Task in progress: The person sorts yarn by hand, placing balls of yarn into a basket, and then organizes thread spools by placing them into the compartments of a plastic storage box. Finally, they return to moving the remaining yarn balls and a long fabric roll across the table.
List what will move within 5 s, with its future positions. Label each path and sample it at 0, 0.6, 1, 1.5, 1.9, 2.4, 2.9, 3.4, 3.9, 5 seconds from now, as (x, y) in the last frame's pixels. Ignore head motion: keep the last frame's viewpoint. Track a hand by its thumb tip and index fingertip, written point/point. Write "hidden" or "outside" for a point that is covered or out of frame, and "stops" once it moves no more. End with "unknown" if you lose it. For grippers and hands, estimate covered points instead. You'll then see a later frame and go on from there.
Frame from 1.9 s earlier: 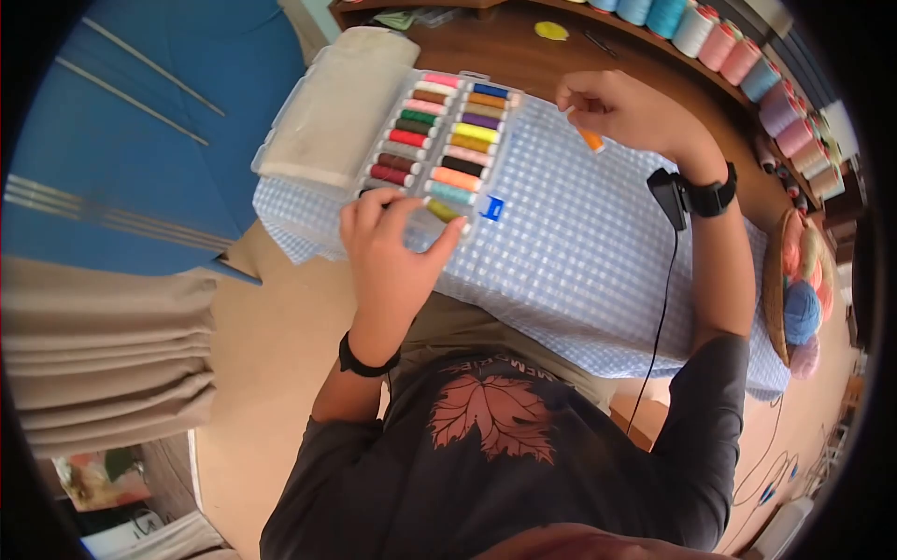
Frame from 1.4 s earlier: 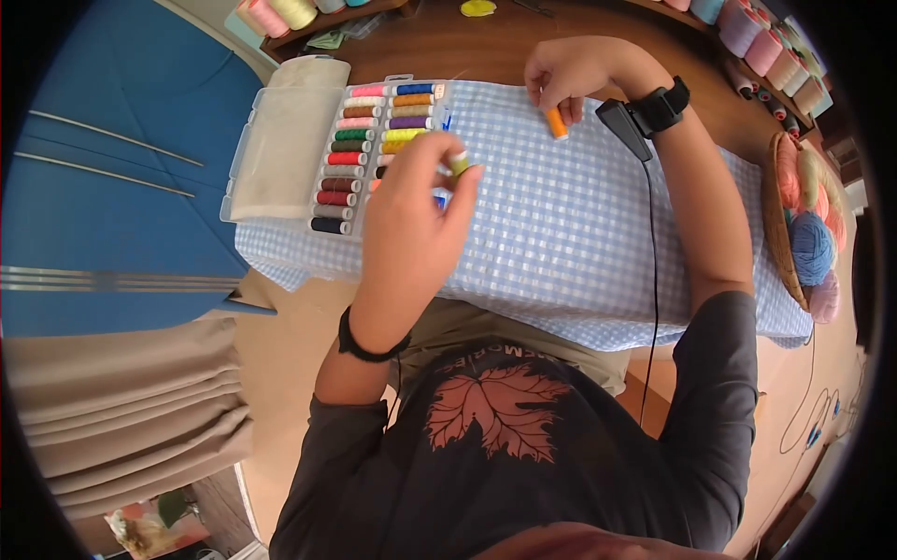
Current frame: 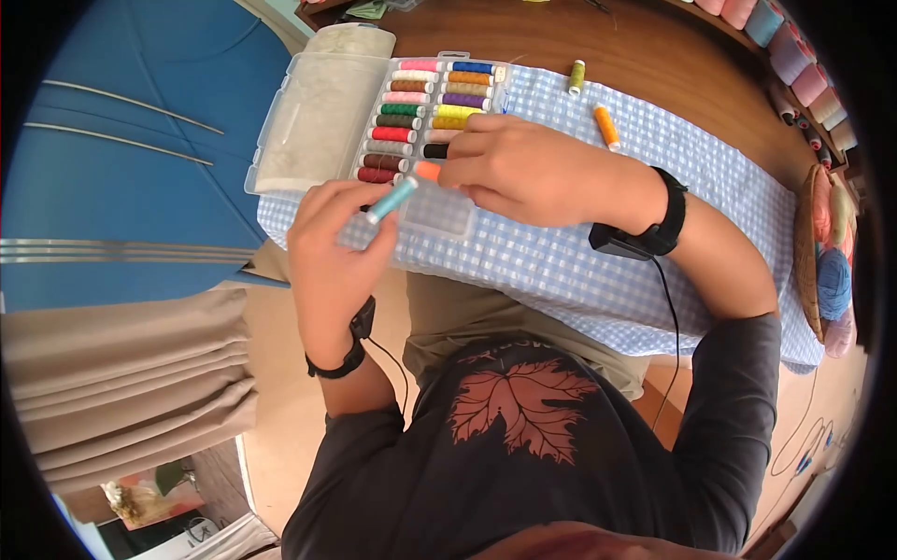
light teal thread spool: (391, 200) (521, 152) (631, 128) (644, 111) stops
peach thread spool: (428, 171) (559, 61) (599, 90) (608, 114) stops
black thread spool: (436, 151) (436, 151) (436, 151) (436, 151) (458, 158) (531, 112) (595, 105) stops
pale pink thread spool: (440, 136) (440, 136) (440, 136) (440, 136) (440, 136) (452, 140) (465, 145) (551, 99) (585, 101) (600, 103)
mustard thread spool: (450, 123) (450, 123) (450, 123) (450, 123) (450, 123) (450, 123) (450, 123) (450, 123) (450, 123) (611, 68)
left hand: (388, 216)/(387, 190) (511, 184)/(500, 162) (553, 189)/(542, 151) (431, 170)/(436, 140) (442, 176)/(441, 149) (498, 148)/(484, 123) (461, 165)/(460, 136) (552, 129)/(534, 109) (434, 145)/(448, 118) (445, 127)/(455, 110)
right hand: (471, 193)/(450, 180) (557, 59)/(567, 50) (608, 95)/(614, 85) (607, 77)/(603, 78) (609, 67)/(607, 62) (537, 101)/(538, 108) (576, 59)/(582, 58) (588, 89)/(556, 83) (591, 84)/(588, 80) (620, 77)/(640, 73)

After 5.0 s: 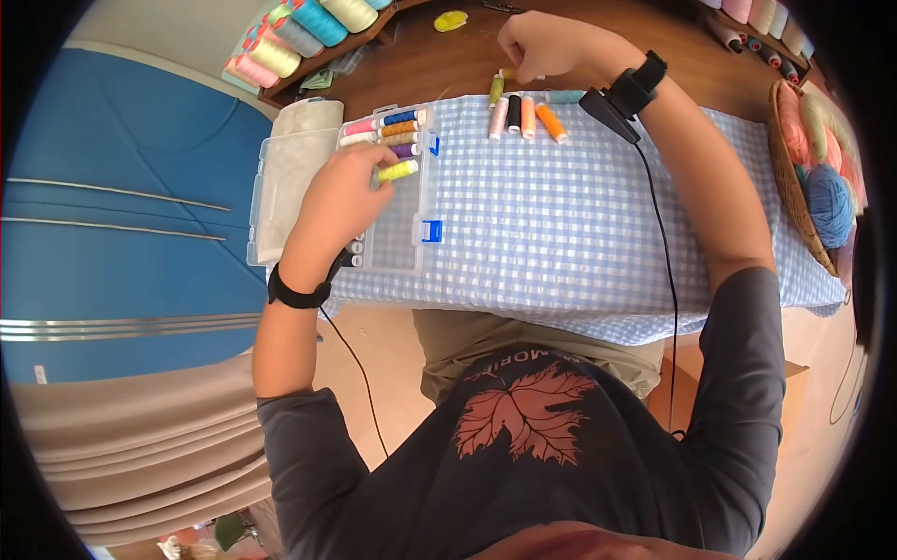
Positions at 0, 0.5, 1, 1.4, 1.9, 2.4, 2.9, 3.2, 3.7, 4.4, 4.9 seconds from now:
mustard thread spool: (513, 74) (523, 93) stops
bright yellow thread spool: (397, 171) (461, 157) (547, 157) stops
purple thread spool: (402, 150) (402, 150) (402, 150) (409, 153) (397, 187) (433, 187) (511, 157) stops
tan thread spool: (399, 139) (399, 139) (399, 139) (396, 145) (392, 153) (454, 75) (541, 120) stops
amber thread spool: (399, 129) (399, 129) (399, 129) (399, 129) (399, 129) (399, 129) (399, 129) (399, 129) (405, 126) (485, 89) (514, 129)
blue thread spool: (401, 118) (401, 118) (401, 118) (401, 118) (401, 118) (401, 118) (401, 118) (401, 118) (453, 105) (551, 92) (574, 117)
left hand: (382, 181)/(388, 163) (451, 173)/(449, 146) (382, 164)/(381, 142) (400, 180)/(399, 154) (381, 198)/(382, 179) (431, 210)/(419, 185) (447, 141)/(429, 127) (371, 139)/(376, 110) (393, 142)/(398, 119) (513, 109)/(499, 108) (449, 105)/(439, 113)
right hand: (519, 80)/(538, 69) (522, 88)/(528, 82) (488, 81)/(497, 73) (443, 149)/(415, 143) (424, 177)/(403, 168) (456, 79)/(464, 72) (526, 106)/(532, 102) (505, 85)/(510, 82) (490, 92)/(496, 89) (534, 75)/(545, 72) (550, 80)/(576, 84)

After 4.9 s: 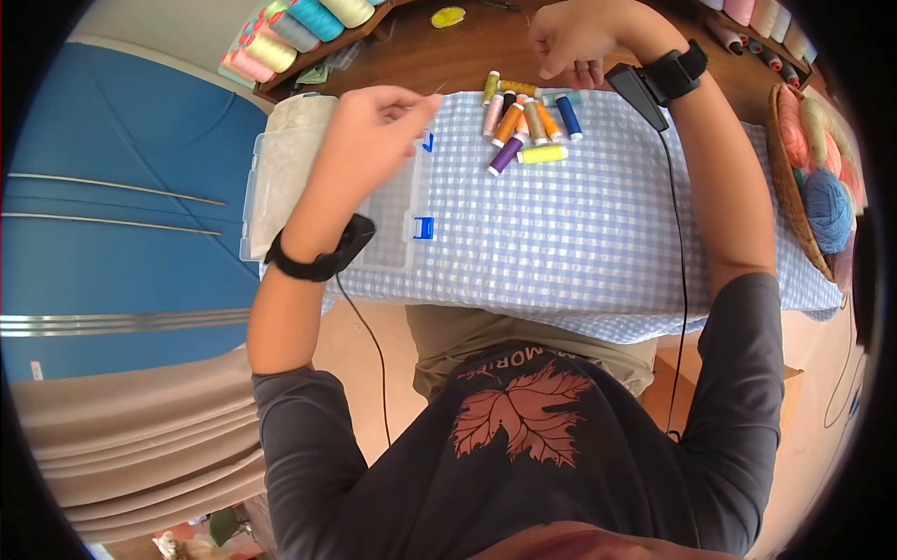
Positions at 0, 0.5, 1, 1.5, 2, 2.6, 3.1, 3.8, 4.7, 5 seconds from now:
dark navy thread spool: hidden (333, 258) (333, 258) (333, 258) (338, 258) (464, 139) (460, 115) stops
gray thread spool: hidden (336, 243) (329, 235) (321, 226) (473, 67) (559, 122) stops
crimson thread spool: hidden (345, 229) (345, 229) (345, 229) (345, 229) hidden hidden (305, 257) (424, 172) (431, 147)
dark brown thread spool: hidden (330, 222) (330, 222) (330, 222) (330, 222) hidden hidden (325, 222) (511, 79) (506, 86)
left hand: (441, 103)/(431, 110) (314, 260)/(316, 245) (322, 272)/(317, 259) (319, 274)/(313, 257) (327, 273)/(332, 249) (468, 153)/(453, 131) (409, 136)/(412, 123) (304, 270)/(309, 246) (439, 166)/(432, 151) (450, 138)/(452, 112)
right hand: (545, 77)/(571, 82) (435, 97)/(448, 91) (333, 237)/(322, 243) (326, 238)/(315, 226) (454, 64)/(450, 41) (530, 75)/(559, 75) (529, 69)/(545, 62) (344, 219)/(337, 218) (526, 72)/(525, 64) (533, 78)/(523, 76)

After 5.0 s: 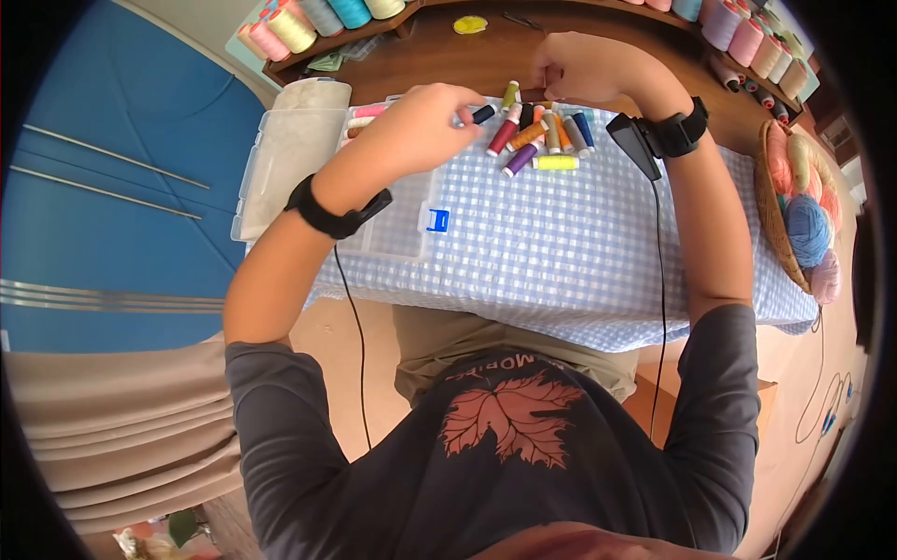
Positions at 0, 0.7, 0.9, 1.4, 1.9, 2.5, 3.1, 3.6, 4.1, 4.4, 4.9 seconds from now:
dark brown thread spool: (533, 95) hidden hidden hidden (537, 116) stops
light gray thread spool: (347, 191) (347, 191) (347, 191) (347, 191) (357, 188) (483, 129) (487, 157) stops
red thread spool: (346, 178) (346, 178) (345, 178) (351, 172) (514, 71) (531, 99) stops
dark olive thread spool: (361, 165) (361, 165) (361, 165) (361, 165) (361, 165) (361, 165) (361, 165) (361, 162) (480, 80) (497, 141) (500, 143)
green thread spool: (350, 156) (350, 156) (350, 156) (350, 156) (350, 156) (350, 156) (359, 155) (417, 130) (504, 100) (582, 108) (574, 113)
left hand: (477, 134)/(479, 112) (335, 204)/(334, 186) (340, 202)/(335, 185) (337, 209)/(334, 194) (349, 197)/(360, 181) (483, 140)/(475, 110) (347, 170)/(355, 145) (351, 171)/(367, 148) (497, 98)/(494, 93) (502, 131)/(484, 114) (360, 143)/(370, 122)
right hand: (558, 92)/(548, 89) (379, 147)/(355, 147) (355, 174)/(343, 176) (365, 170)/(347, 162) (514, 66)/(512, 52) (533, 74)/(528, 73) (501, 79)/(502, 77) (494, 78)/(496, 75) (515, 81)/(508, 80) (580, 85)/(581, 89) (552, 80)/(553, 84)

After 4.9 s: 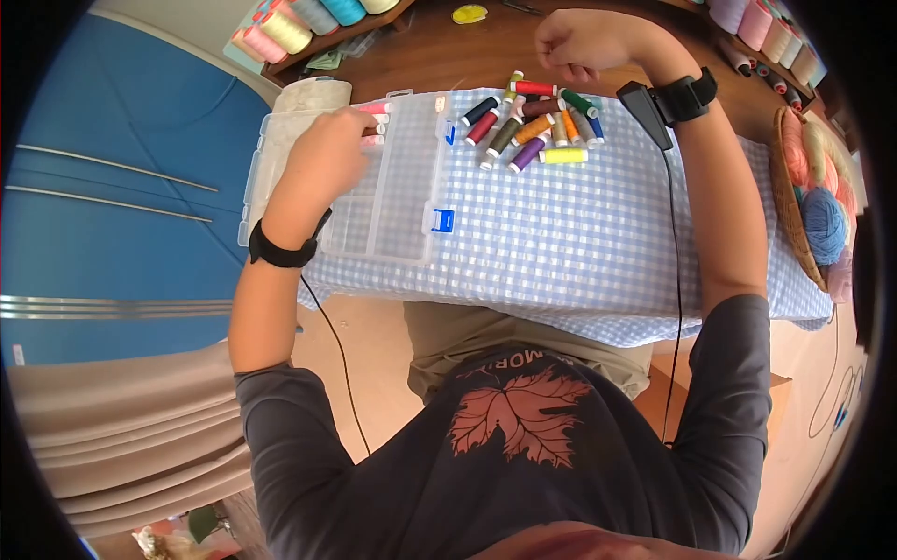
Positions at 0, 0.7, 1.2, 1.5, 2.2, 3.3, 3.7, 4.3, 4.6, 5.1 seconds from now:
light pink thread spool: (373, 140) hidden hidden hidden (475, 93) (499, 112) stops
reddish brown thread spool: (361, 130) (357, 128) (390, 113) (418, 101) (488, 79) (564, 137) stops
white thread spool: (369, 120) (369, 120) (369, 120) (369, 120) hidden (368, 138) (371, 124) (502, 57) (528, 97) (512, 103)
bright pink thread spool: (373, 109) (373, 109) (373, 109) (373, 109) hidden (373, 114) (368, 115) (523, 46) (574, 78) (570, 104)
left hand: (360, 144)/(369, 122) (384, 132)/(360, 133) (376, 133)/(364, 133) (358, 139)/(358, 134) (491, 95)/(490, 52) (364, 139)/(359, 112) (366, 134)/(374, 111) (537, 77)/(533, 83) (535, 93)/(510, 96) (441, 130)/(428, 133)
right hand: (555, 69)/(557, 73) (504, 81)/(521, 84) (506, 76)/(520, 78) (506, 74)/(520, 76) (518, 91)/(506, 71) (555, 96)/(558, 89) (546, 93)/(547, 84) (537, 55)/(525, 46) (568, 55)/(581, 63) (581, 65)/(580, 80)

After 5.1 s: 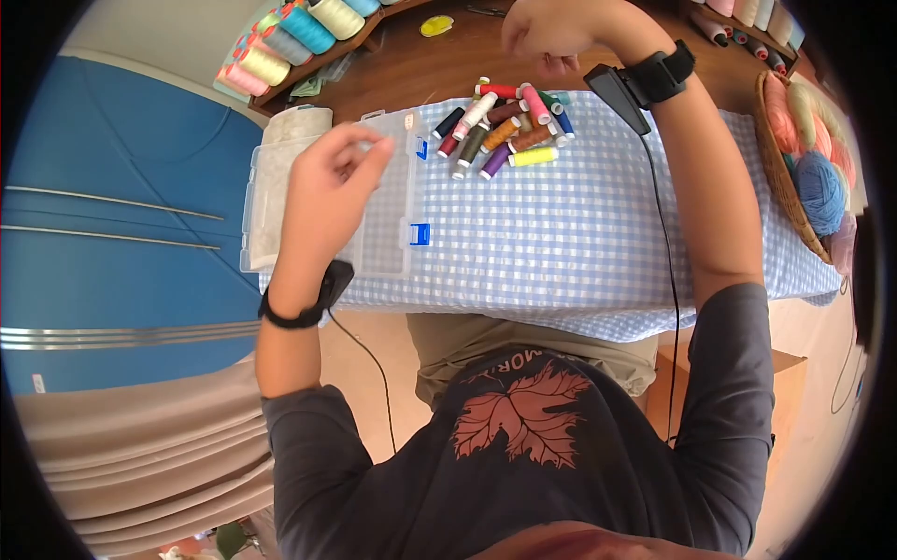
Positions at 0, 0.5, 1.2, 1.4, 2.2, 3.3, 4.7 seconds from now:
clear plastic storage box with blue latches: (362, 195) (362, 195) (359, 199) (361, 196) (367, 192) (369, 195) (370, 141)
left hand: (398, 150)/(389, 154) (276, 274)/(285, 282) (281, 269)/(265, 258) (323, 273)/(315, 258) (413, 231)/(388, 184) (398, 235)/(398, 193) (422, 190)/(381, 138)
right hand: (535, 62)/(539, 78) (448, 47)/(444, 46) (432, 62)/(423, 58) (435, 60)/(425, 56) (433, 106)/(407, 95) (407, 134)/(423, 123) (577, 73)/(593, 91)

